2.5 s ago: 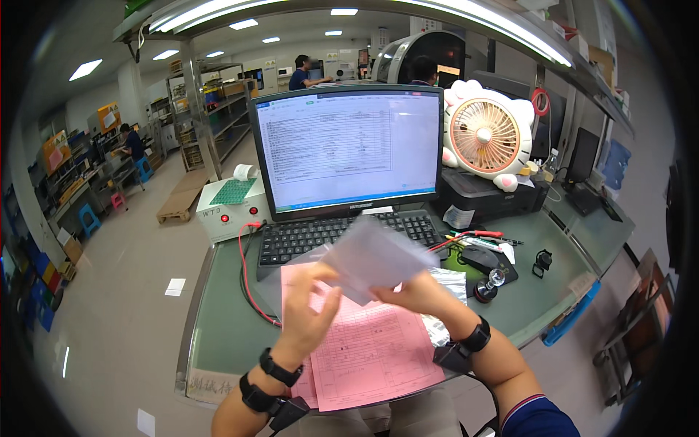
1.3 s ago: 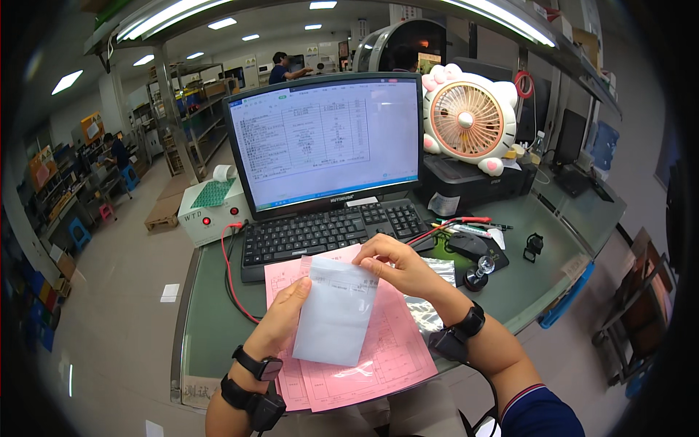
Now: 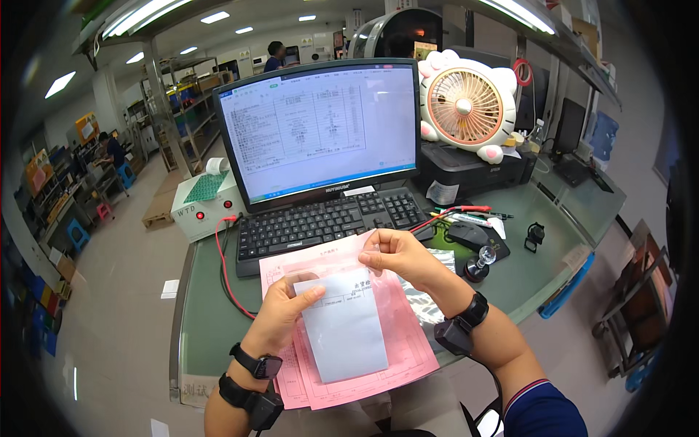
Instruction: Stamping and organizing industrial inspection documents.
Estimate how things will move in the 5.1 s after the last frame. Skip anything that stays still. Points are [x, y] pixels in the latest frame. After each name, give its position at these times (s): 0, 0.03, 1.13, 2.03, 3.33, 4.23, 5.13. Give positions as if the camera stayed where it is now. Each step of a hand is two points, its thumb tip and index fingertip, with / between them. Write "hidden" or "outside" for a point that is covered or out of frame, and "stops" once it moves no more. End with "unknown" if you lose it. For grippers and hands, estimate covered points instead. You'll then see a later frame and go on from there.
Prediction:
clear zip bag with folded white paper: [345, 321] [345, 322] [347, 355] [352, 351] [359, 347] [366, 313] [222, 357]
left hand: [320, 289]/[319, 276] [319, 286]/[317, 271] [332, 304]/[328, 303] [331, 298]/[327, 301] [332, 300]/[333, 303] [310, 280]/[311, 285] [191, 322]/[179, 303]
right hand: [359, 260]/[362, 255] [359, 260]/[363, 256] [334, 298]/[345, 300] [337, 289]/[342, 291] [334, 298]/[338, 296] [365, 246]/[361, 253] [397, 276]/[383, 272]

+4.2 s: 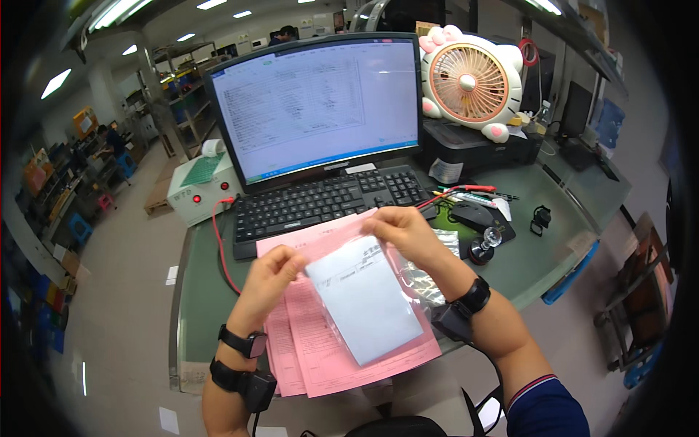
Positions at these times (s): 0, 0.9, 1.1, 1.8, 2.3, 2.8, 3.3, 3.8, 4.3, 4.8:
clear zip bag with folded white paper: [364, 297] [216, 345] [230, 325] stops
single pink form sheet: [333, 328] [333, 328] [333, 328] [359, 313] [361, 298] [499, 164] [600, 186] [565, 206] [567, 218] [567, 218]
left hand: [307, 262]/[309, 268] [190, 308]/[177, 290] [203, 313]/[189, 286] [267, 309]/[267, 304] [309, 307]/[308, 271] [293, 272]/[299, 244] [292, 274]/[296, 251] [277, 296]/[279, 270] [259, 271]/[257, 250] [238, 243]/[240, 231]
right hand: [364, 226]/[360, 234] [398, 258]/[383, 254] [392, 299]/[378, 291] [393, 348]/[380, 330] [374, 366]/[361, 319] [537, 210]/[525, 202] [588, 225]/[585, 212] [554, 243]/[559, 235] [557, 220]/[558, 202] [484, 211]/[485, 199]

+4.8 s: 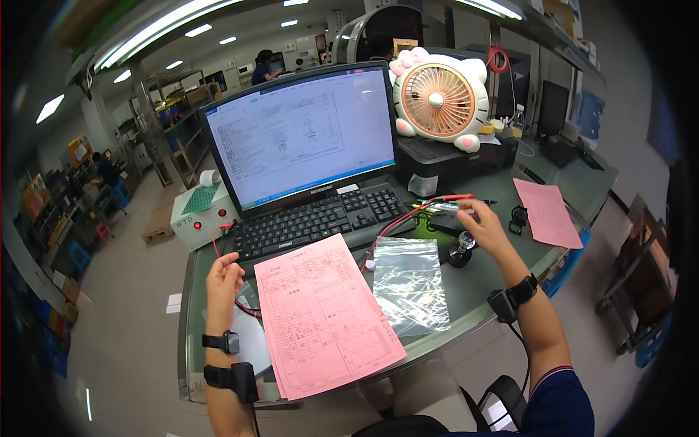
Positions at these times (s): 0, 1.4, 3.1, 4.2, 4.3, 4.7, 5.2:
left hand: [235, 263]/[236, 253] [248, 275]/[251, 272] [259, 288]/[266, 284] [269, 297]/[269, 289] [269, 297]/[269, 289] [264, 296]/[264, 290] [264, 297]/[263, 291]
right hand: [457, 216]/[457, 205] [440, 226]/[442, 211] [442, 235]/[443, 214] [441, 235]/[439, 211] [441, 235]/[441, 209] stops

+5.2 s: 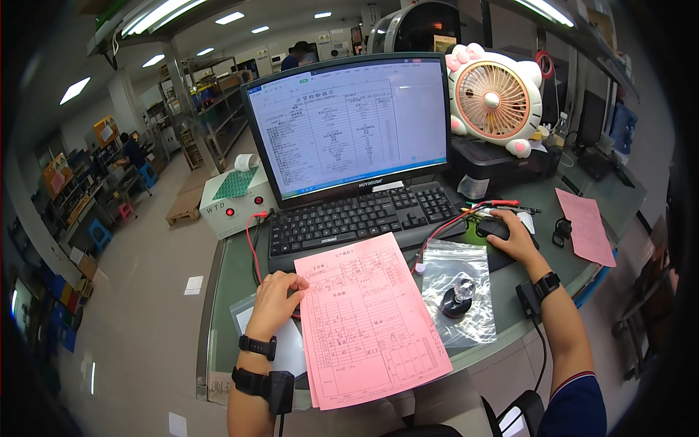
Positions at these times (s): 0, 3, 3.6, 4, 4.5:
left hand: [302, 293]/[302, 287] [282, 288]/[281, 280] [305, 292]/[307, 287] stops
right hand: [491, 240]/[493, 212] [472, 237]/[468, 207] [490, 243]/[490, 223] [489, 243]/[488, 225] unknown

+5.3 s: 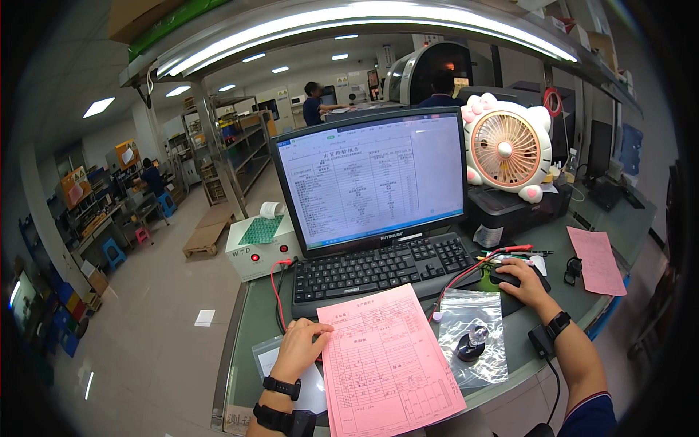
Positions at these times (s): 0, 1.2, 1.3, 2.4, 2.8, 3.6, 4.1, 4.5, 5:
right hand: [502, 289]/[500, 271] [409, 266]/[407, 242] [409, 267]/[406, 243] [462, 255]/[453, 259] [455, 261]/[445, 259] [495, 272]/[494, 259] [499, 286]/[494, 272] stops

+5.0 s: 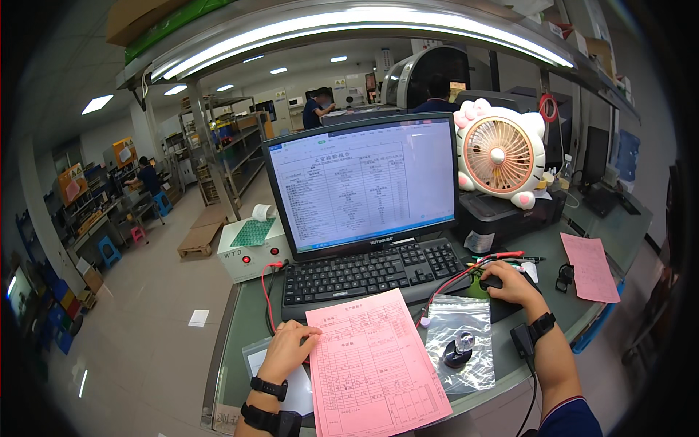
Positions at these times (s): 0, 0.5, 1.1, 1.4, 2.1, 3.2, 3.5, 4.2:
black computer mouse: [495, 282] [508, 276] [508, 276] [508, 276] [494, 276] stops
right hand: [490, 292]/[486, 279] [449, 259]/[442, 254] [423, 259]/[407, 252] [452, 268]/[437, 263] [481, 283]/[479, 267] [488, 293]/[484, 267] [489, 293]/[485, 267] [491, 294]/[485, 279]

